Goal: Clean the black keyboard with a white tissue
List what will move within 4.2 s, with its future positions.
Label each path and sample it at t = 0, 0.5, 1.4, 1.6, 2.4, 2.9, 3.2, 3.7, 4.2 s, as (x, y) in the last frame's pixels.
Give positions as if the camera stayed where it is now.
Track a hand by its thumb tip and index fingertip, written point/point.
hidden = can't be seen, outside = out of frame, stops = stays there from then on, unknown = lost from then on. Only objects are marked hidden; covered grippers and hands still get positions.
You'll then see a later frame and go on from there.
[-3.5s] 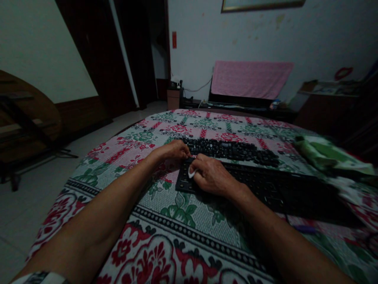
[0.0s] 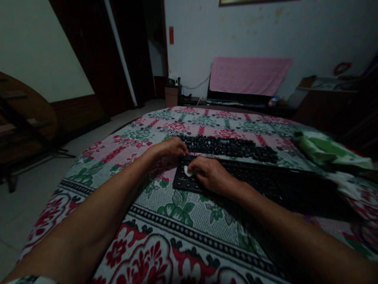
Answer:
white tissue: (187, 170) (189, 171) (197, 162) (199, 158) (201, 157) (199, 156) (204, 158) (209, 158) (208, 159)
left hand: (183, 155)/(188, 157) (183, 155)/(187, 157) (183, 155)/(187, 157) (183, 155)/(187, 156) (182, 155)/(187, 156) (183, 155)/(187, 156) (183, 154)/(189, 155) (191, 155)/(195, 157) (193, 156)/(198, 156)
right hand: (198, 172)/(189, 173) (198, 175)/(191, 175) (205, 162)/(198, 161) (206, 159)/(199, 157) (208, 159)/(200, 156) (205, 160)/(198, 159) (211, 159)/(203, 158) (214, 160)/(208, 160) (215, 160)/(208, 160)

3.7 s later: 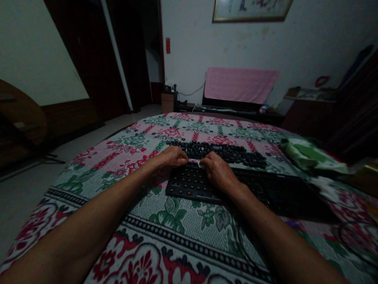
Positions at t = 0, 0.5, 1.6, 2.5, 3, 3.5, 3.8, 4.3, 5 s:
white tissue: (201, 164) (200, 165) (198, 164) (200, 170) (190, 168) (188, 168) (197, 172) (201, 164) (196, 167)
left hand: (184, 161)/(188, 162) (185, 162)/(190, 162) (185, 160)/(190, 161) (186, 161)/(190, 162) (186, 161)/(190, 162) (187, 162)/(191, 162) (185, 161)/(190, 162) (195, 165)/(200, 160) (191, 170)/(195, 170)
right hand: (206, 166)/(200, 166) (206, 166)/(200, 166) (205, 167)/(198, 167) (206, 171)/(201, 172) (197, 171)/(189, 170) (196, 171)/(188, 171) (204, 172)/(198, 173) (206, 166)/(203, 163) (211, 170)/(206, 169)

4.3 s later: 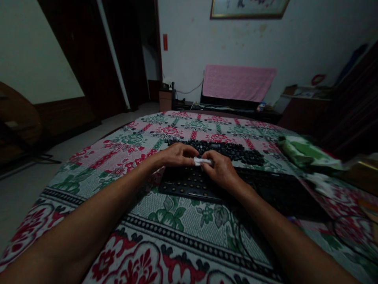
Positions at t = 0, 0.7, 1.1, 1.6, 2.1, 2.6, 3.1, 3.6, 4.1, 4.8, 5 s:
white tissue: (200, 162) (195, 165) (196, 165) (198, 169) (200, 171) (193, 169) (192, 169) (195, 171) (192, 170) (189, 169) (188, 168)
left hand: (194, 163)/(199, 158) (190, 168)/(194, 168) (192, 164)/(194, 164) (193, 168)/(196, 169) (195, 172)/(199, 171) (189, 171)/(192, 171) (190, 170)/(189, 170) (189, 172)/(190, 171) (188, 171)/(190, 170) (185, 171)/(187, 170) (184, 169)/(187, 170)
right hand: (205, 163)/(202, 161) (210, 168)/(205, 167) (207, 202)/(204, 167) (207, 207)/(207, 163) (206, 207)/(206, 166) (207, 183)/(207, 167) (210, 176)/(206, 169) (211, 176)/(206, 169) (211, 176)/(206, 169) (210, 209)/(205, 169) (208, 207)/(203, 170)

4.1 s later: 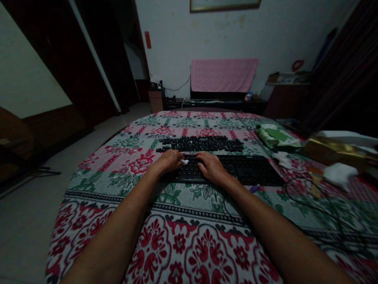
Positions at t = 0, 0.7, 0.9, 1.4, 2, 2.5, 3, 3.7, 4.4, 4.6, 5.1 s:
white tissue: (184, 162) (181, 162) (181, 161) (177, 158) (177, 159) (181, 161) (179, 161) (179, 165) stops
left hand: (181, 163)/(182, 162) (179, 163)/(180, 163) (178, 162)/(180, 163) (175, 159)/(175, 160) (173, 160)/(174, 160) (179, 162)/(181, 162) (177, 163)/(178, 163) (177, 167)/(176, 169) (177, 167)/(179, 168) (178, 167)/(179, 165) (175, 169)/(179, 166)
right hand: (199, 164)/(195, 160) (199, 188)/(195, 159) (198, 187)/(193, 161) (194, 182)/(190, 160) (191, 177)/(190, 160) (189, 177)/(186, 164) stops

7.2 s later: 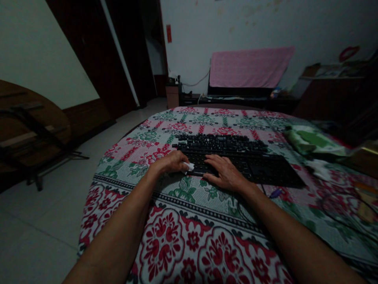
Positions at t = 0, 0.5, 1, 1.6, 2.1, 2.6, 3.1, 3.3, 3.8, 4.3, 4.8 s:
white tissue: (190, 166) (197, 165) (199, 166) (200, 163) (200, 162) (198, 160) (199, 159) (199, 155) (198, 152) (199, 153) (202, 153)
left hand: (185, 169)/(187, 169) (194, 166)/(194, 166) (197, 166)/(199, 165) (198, 163)/(198, 163) (197, 162)/(197, 162) (194, 160)/(195, 159) (197, 159)/(196, 159) (197, 156)/(196, 156) (196, 151)/(195, 152) (197, 153)/(196, 153) (199, 153)/(198, 154)

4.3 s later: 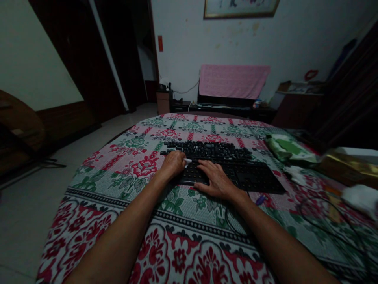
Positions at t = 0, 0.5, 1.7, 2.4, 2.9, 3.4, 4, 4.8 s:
white tissue: (187, 161) (190, 160) (186, 160) (189, 163) (191, 166) (193, 167) (192, 157) (188, 155)
left hand: (185, 161)/(185, 161) (188, 160)/(187, 161) (184, 160)/(183, 161) (188, 164)/(187, 163) (188, 165)/(188, 164) (190, 168)/(190, 167) (188, 157)/(188, 157) (187, 155)/(185, 156)

